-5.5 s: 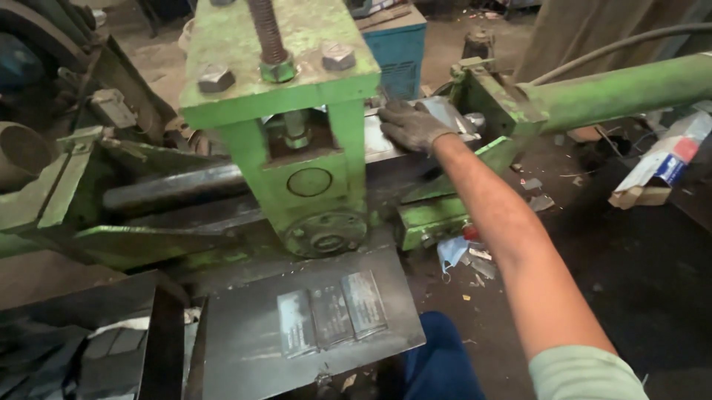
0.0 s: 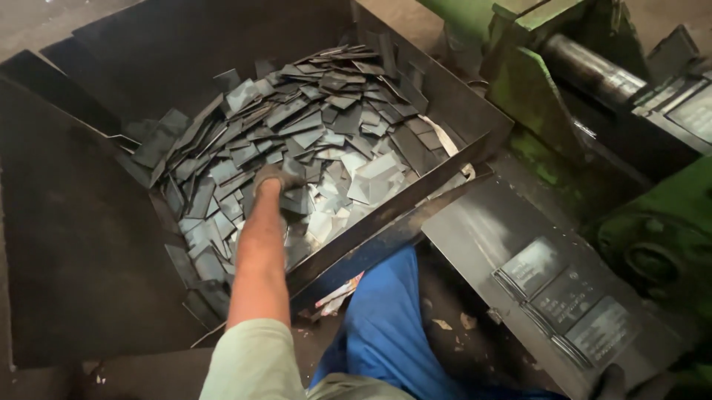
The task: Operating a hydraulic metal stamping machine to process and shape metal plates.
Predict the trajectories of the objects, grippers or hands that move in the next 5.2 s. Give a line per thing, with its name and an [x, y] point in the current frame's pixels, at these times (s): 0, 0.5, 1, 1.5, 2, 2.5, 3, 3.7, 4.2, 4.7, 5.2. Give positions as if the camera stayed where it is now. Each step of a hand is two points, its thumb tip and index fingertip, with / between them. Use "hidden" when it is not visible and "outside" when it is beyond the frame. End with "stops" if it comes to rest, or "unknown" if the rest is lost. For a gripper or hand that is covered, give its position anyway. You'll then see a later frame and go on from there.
stamped metal plate: [692, 111] [692, 111] [692, 111] [692, 111] [692, 111] [692, 111] [692, 54] [622, 132] [555, 254] [567, 269] [569, 281]
bunch of blank metal plates: [291, 196] [316, 152] [527, 248] [527, 334] [544, 339] outside outside [621, 391] [616, 386] [620, 391] [620, 392]
left hand: [305, 184]/[278, 176] [322, 146]/[310, 140] [566, 265]/[539, 214] [526, 360]/[558, 334] [520, 336]/[559, 306] [573, 318]/[610, 314] [658, 85]/[629, 62] [571, 133]/[565, 121] [532, 244]/[527, 243] [544, 270]/[558, 236] [537, 304]/[611, 258]

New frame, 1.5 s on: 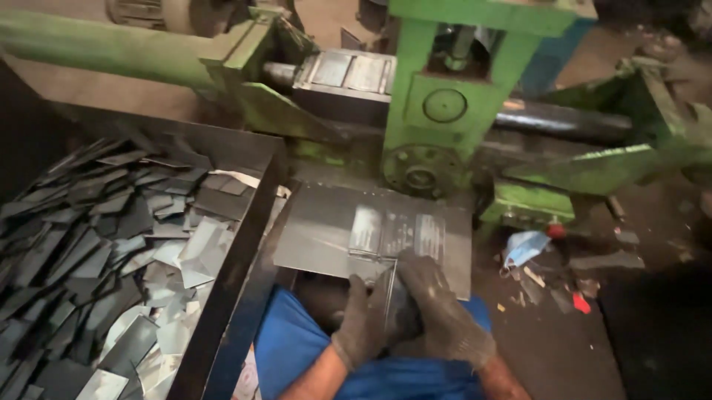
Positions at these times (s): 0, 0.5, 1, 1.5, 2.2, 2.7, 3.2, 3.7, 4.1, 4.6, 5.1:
stamped metal plate: [330, 70] [330, 70] [330, 70] [336, 60] [336, 126] [367, 227] [379, 232] [387, 239] [384, 237] stops
stamped metal plate: [365, 74] [365, 74] [365, 74] [365, 74] [365, 74] [365, 74] [365, 74] [365, 74] [365, 74] [365, 74] [370, 52]
bunch of blank metal plates: [389, 298] [400, 292] [473, 280] [470, 287] [462, 282] [459, 281] [461, 283] stops
left hand: [406, 314]/[409, 279] [393, 300]/[396, 259] [405, 262]/[419, 243] [346, 80]/[321, 73] [318, 139]/[310, 131] [355, 228]/[354, 229] [372, 242]/[365, 211] [384, 269]/[400, 204] [380, 269]/[399, 209] [376, 90]/[359, 69] [358, 60]/[340, 71]
right hand: [394, 346]/[399, 259] [394, 332]/[399, 260] [444, 291]/[467, 250] [445, 284]/[473, 263] [431, 290]/[467, 258] [433, 291]/[462, 257] [434, 292]/[465, 258] [436, 293]/[467, 260] [436, 295]/[467, 261] [438, 293]/[469, 260] [439, 299]/[468, 262]

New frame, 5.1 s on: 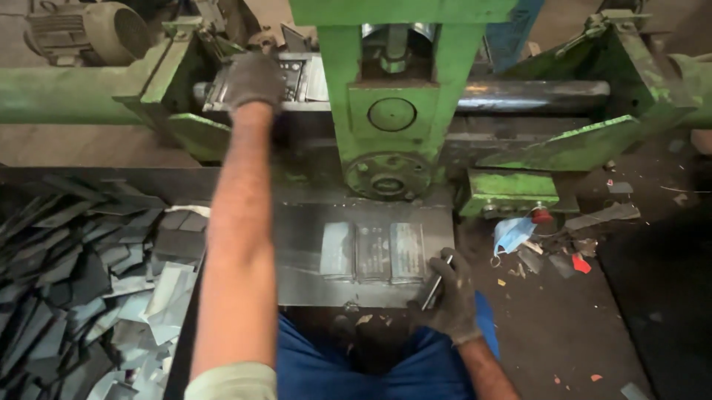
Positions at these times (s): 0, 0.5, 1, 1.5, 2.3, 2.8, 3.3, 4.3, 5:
stamped metal plate: [265, 64] [367, 234] [375, 251] [377, 252] [373, 244] stops
stamped metal plate: [317, 80] [317, 80] [317, 80] [317, 80] [317, 80] [308, 80] [312, 180] [412, 245] [409, 243]
left hand: [278, 58]/[263, 72] [359, 245]/[346, 227] [379, 293]/[385, 218] [386, 288]/[397, 221] [360, 234]/[357, 173] [318, 83]/[314, 78] [289, 197]/[292, 189] [413, 282]/[424, 219] [419, 292]/[406, 248]

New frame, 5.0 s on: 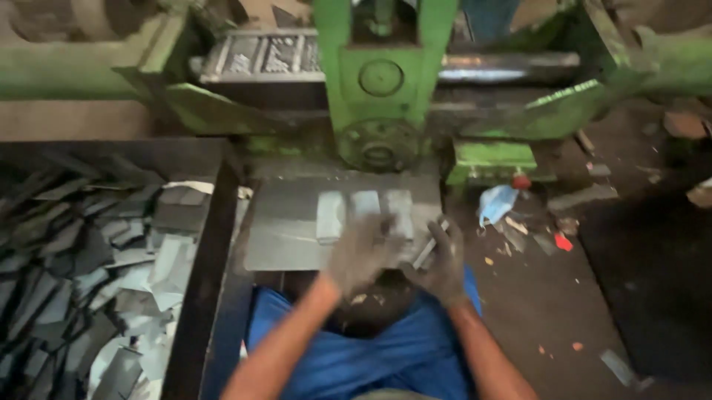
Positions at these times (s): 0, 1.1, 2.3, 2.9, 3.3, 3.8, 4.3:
bunch of blank metal plates: [428, 247] [250, 120] hidden hidden hidden hidden hidden
blank metal plate: hidden hidden [264, 53] [264, 53] [260, 51] [250, 49] [238, 47]
grey metal plate: hidden hidden [280, 23] [308, 57] [305, 55] stops
left hand: [406, 248]/[394, 211] [286, 217]/[272, 206] [286, 227]/[270, 212] [283, 226]/[268, 215] stops
right hand: [403, 266]/[428, 228] [259, 155]/[214, 85] [295, 49]/outside [292, 56]/[275, 37] [267, 65]/[273, 54] [212, 58]/[224, 51] [192, 85]/[187, 41]

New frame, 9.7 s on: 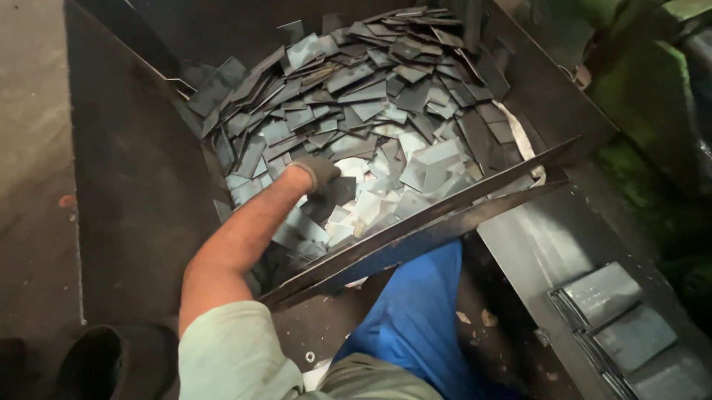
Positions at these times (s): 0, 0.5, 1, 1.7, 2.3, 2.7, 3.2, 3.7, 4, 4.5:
bunch of blank metal plates: [332, 194] [338, 198] [335, 192] [633, 169] [607, 304] [589, 352] outside [623, 257] [622, 268] [597, 256]
left hand: [326, 190]/[331, 181] [331, 192]/[338, 184] [329, 185]/[324, 177] [602, 157]/[617, 162] [599, 306]/[643, 293] [576, 329]/[615, 346] outside [621, 266]/[658, 214] [601, 270]/[633, 243] [593, 270]/[618, 240]

